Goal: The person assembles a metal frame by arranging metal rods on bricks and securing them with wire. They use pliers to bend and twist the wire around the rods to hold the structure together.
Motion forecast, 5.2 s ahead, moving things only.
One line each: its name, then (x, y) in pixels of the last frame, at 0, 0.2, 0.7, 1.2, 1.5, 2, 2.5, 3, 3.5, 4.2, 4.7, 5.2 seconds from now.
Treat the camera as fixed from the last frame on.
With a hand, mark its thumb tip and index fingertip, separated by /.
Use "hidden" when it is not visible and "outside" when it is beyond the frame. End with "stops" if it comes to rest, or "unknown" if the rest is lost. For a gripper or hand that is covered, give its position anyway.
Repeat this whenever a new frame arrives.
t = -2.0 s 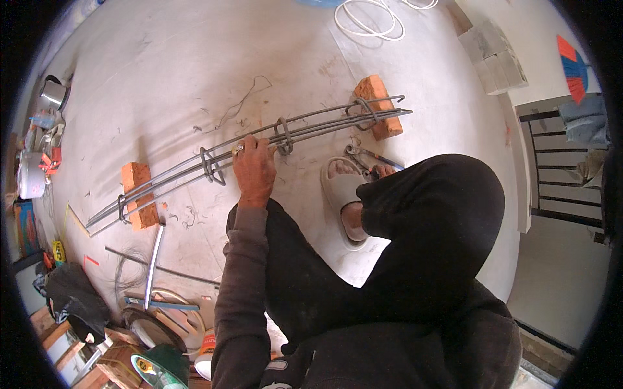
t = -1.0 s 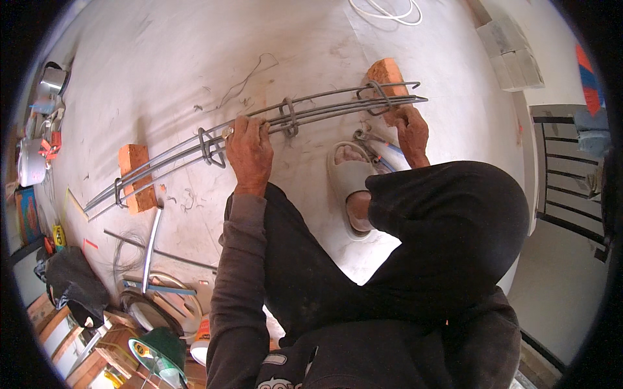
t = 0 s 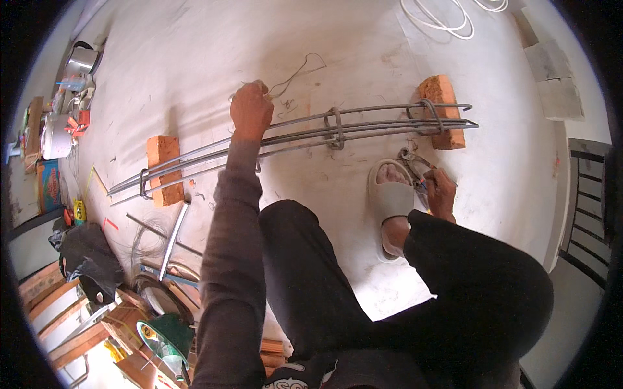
thin tie wire: (295, 74) (300, 68) (300, 24) outside outside (268, 56) (310, 34) (300, 8) (310, 18) (290, 30) (272, 28) (226, 48)
left hand: (266, 95)/(267, 91) (274, 85)/(274, 83) (276, 54)/(275, 55) (352, 68)/(354, 73) (319, 71)/(328, 69) (264, 76)/(300, 74) (284, 77)/(314, 72) (300, 85)/(326, 81) (280, 83)/(296, 86) (303, 84)/(329, 77) (272, 82)/(296, 83) (258, 86)/(275, 81)
right hand: (431, 179)/(430, 177) (427, 184)/(427, 183) (437, 183)/(437, 182) (379, 5)/(363, 12) (327, 29)/(326, 41) (328, 60)/(337, 72) (338, 44)/(337, 56) (328, 16)/(324, 25) (339, 51)/(340, 71) (338, 43)/(332, 56) (332, 61)/(327, 71) (325, 94)/(319, 102)

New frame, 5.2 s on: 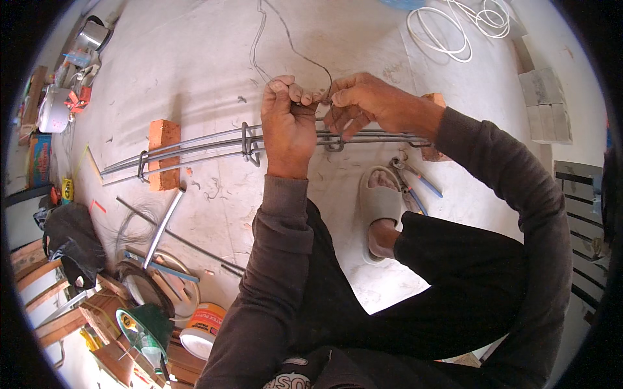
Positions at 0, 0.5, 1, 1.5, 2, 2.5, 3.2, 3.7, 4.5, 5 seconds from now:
thin tie wire: (287, 41) (293, 55) (324, 76) (307, 79) (323, 75) (319, 111) (328, 90) (331, 81) (350, 102) (351, 98)
left hand: (275, 82)/(290, 81) (312, 81)/(311, 94) (313, 82)/(321, 83) (298, 80)/(308, 81) (316, 83)/(327, 77) (293, 79)/(308, 83) (314, 87)/(319, 85) (330, 88)/(329, 80) (356, 117)/(354, 116) (349, 106)/(351, 107)
right hand: (334, 98)/(326, 104) (350, 74)/(346, 86) (343, 61)/(339, 74) (330, 85)/(331, 90) (341, 66)/(345, 67) (339, 83)/(342, 92) (330, 80)/(335, 78) (336, 59)/(342, 61) (355, 76)/(368, 76) (361, 80)/(372, 81)

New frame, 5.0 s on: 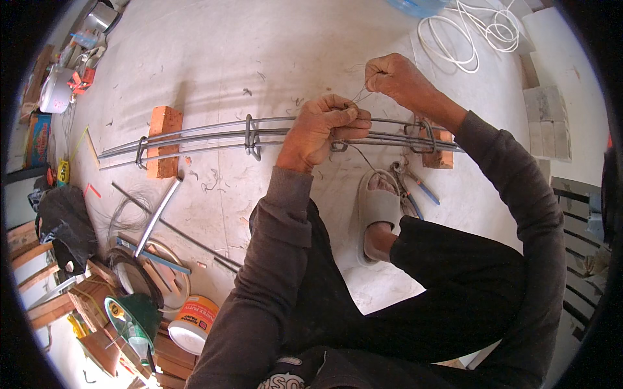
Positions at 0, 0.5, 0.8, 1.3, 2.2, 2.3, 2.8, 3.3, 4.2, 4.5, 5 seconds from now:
thin tie wire: (357, 99) (355, 103) (357, 106) (348, 88) (337, 90) (339, 93) (347, 90) (338, 84) (352, 83) (355, 84) (339, 162)
left hand: (355, 107)/(357, 108) (360, 118)/(360, 118) (359, 122)/(361, 124) (338, 97)/(341, 98) (331, 88)/(332, 93) (324, 86)/(325, 92) (317, 84)/(318, 86) (333, 84)/(328, 88) (342, 80)/(351, 86) (342, 84)/(351, 92) (345, 98)/(354, 107)
right hand: (369, 82)/(380, 84) (357, 68)/(365, 68) (361, 77)/(372, 79) (366, 60)/(375, 60) (346, 91)/(352, 86) (352, 99)/(357, 98) (372, 74)/(354, 68) (348, 84)/(338, 91) (359, 76)/(359, 70) (355, 79)/(356, 74) (342, 79)/(333, 74)

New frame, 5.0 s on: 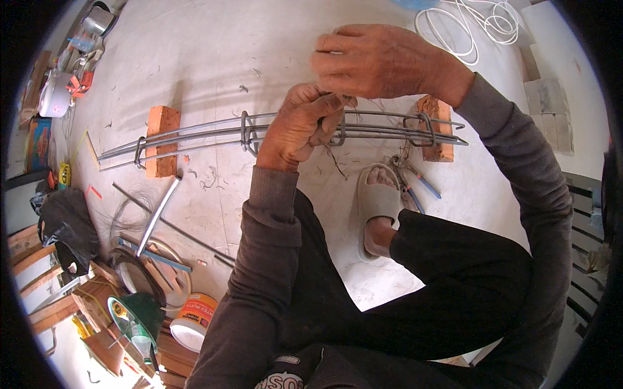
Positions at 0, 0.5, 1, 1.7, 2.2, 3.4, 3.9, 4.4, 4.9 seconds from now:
thin tie wire: (336, 156) (327, 76) (339, 75) (347, 82) (343, 91) (334, 89) (340, 87) (343, 105) (331, 94)
left hand: (341, 91)/(350, 99) (320, 75)/(324, 83) (329, 75)/(339, 83) (337, 84)/(340, 88) (336, 86)/(343, 97) (326, 84)/(331, 93) (327, 80)/(333, 91) (337, 85)/(341, 95) (321, 82)/(326, 92)
right hand: (337, 71)/(327, 67) (348, 87)/(352, 100) (352, 70)/(361, 73) (343, 51)/(343, 48) (360, 93)/(357, 90) (347, 95)/(341, 91) (355, 84)/(359, 82) (340, 75)/(340, 71) (343, 99)/(348, 100)

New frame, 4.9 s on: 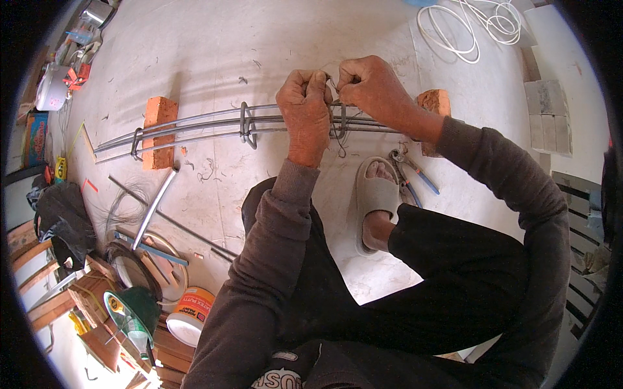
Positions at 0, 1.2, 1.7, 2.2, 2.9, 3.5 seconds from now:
thin tie wire: (332, 86) (335, 86) (343, 80) (337, 77) (305, 69) (265, 99)
left hand: (322, 74)/(327, 84) (328, 76)/(329, 84) (333, 76)/(339, 86) (319, 78)/(327, 86) (277, 71)/(290, 79) (144, 157)/(144, 157)
right hand: (344, 91)/(349, 92) (353, 89)/(354, 88) (356, 54)/(350, 47) (352, 61)/(346, 53) (329, 85)/(319, 52) (382, 39)/(377, 43)

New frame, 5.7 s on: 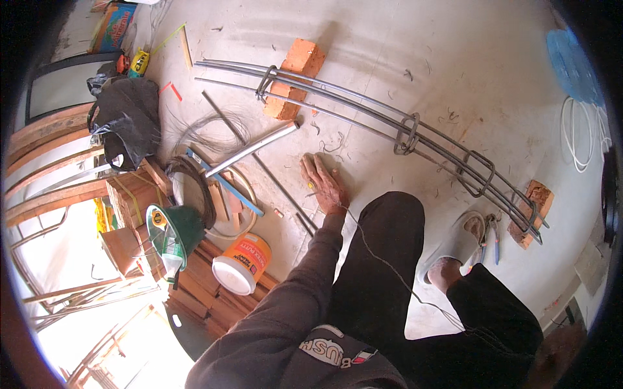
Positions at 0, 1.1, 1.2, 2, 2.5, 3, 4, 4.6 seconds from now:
left hand: (334, 169)/(316, 155) (299, 309)/(285, 283) outside unknown

